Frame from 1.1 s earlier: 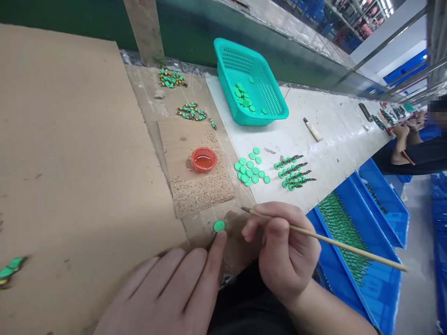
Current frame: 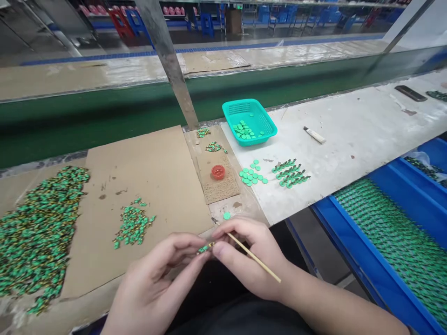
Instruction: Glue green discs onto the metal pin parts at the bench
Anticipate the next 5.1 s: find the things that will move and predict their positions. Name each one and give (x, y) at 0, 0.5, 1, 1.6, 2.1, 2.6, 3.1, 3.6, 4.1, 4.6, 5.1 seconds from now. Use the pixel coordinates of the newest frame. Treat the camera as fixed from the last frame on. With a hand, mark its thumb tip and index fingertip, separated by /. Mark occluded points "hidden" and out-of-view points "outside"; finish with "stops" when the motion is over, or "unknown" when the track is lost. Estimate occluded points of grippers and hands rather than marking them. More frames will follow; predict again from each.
wooden glue stick with metal tip: (247, 250) (263, 251) (270, 175) (270, 181) (257, 196) (256, 194) (249, 195) (224, 222) (246, 191) (248, 189) (244, 188)
green and gold pin part: (206, 248) (219, 234) (224, 212) (227, 211) (236, 209) hidden hidden hidden (233, 214) stops
left hand: (208, 254)/(204, 247) (216, 235)/(212, 235) (219, 211)/(221, 214) (224, 213)/(225, 213) (227, 216)/(230, 216) stops
right hand: (214, 244)/(213, 243) (241, 230)/(231, 220) (264, 178)/(261, 175) (261, 182)/(259, 202) (244, 196)/(249, 208) (244, 201)/(251, 212) (235, 205)/(236, 212) (229, 221)/(223, 221) (235, 205)/(239, 208) (228, 205)/(235, 211) (225, 206)/(230, 212)

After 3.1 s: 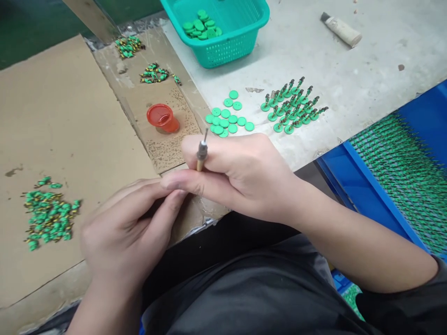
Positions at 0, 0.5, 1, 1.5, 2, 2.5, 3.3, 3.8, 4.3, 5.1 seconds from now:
wooden glue stick with metal tip: (202, 155) (157, 212) (204, 147) (207, 144) (198, 144) (222, 143) (227, 164) (215, 168) (255, 150) (241, 168)
green plastic disc: hidden hidden (195, 187) (194, 187) (195, 186) (196, 185) (206, 183) (205, 184) (204, 184) (160, 225)
right hand: (156, 184)/(182, 191) (164, 210)/(160, 208) (180, 177)/(197, 179) (165, 178)/(192, 185) (158, 182)/(182, 188) (169, 177)/(191, 187) (173, 189)/(208, 197) (170, 189)/(186, 196) (204, 157)/(234, 174) (204, 180)/(225, 199)

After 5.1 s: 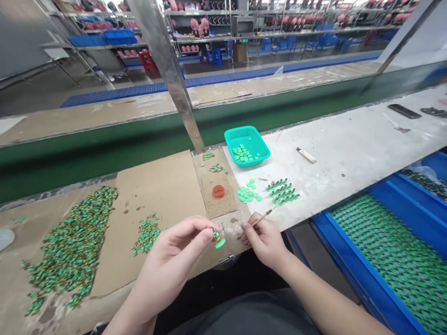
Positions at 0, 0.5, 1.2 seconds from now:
wooden glue stick with metal tip: (257, 221) (288, 258) (308, 263)
green plastic disc: (220, 244) (275, 215) hidden
green and gold pin part: (217, 234) (273, 211) hidden
left hand: (214, 228)/(215, 237) (275, 209)/(266, 211) (285, 199)/(280, 200)
right hand: (243, 224)/(247, 238) (275, 259)/(283, 273) (297, 259)/(304, 275)

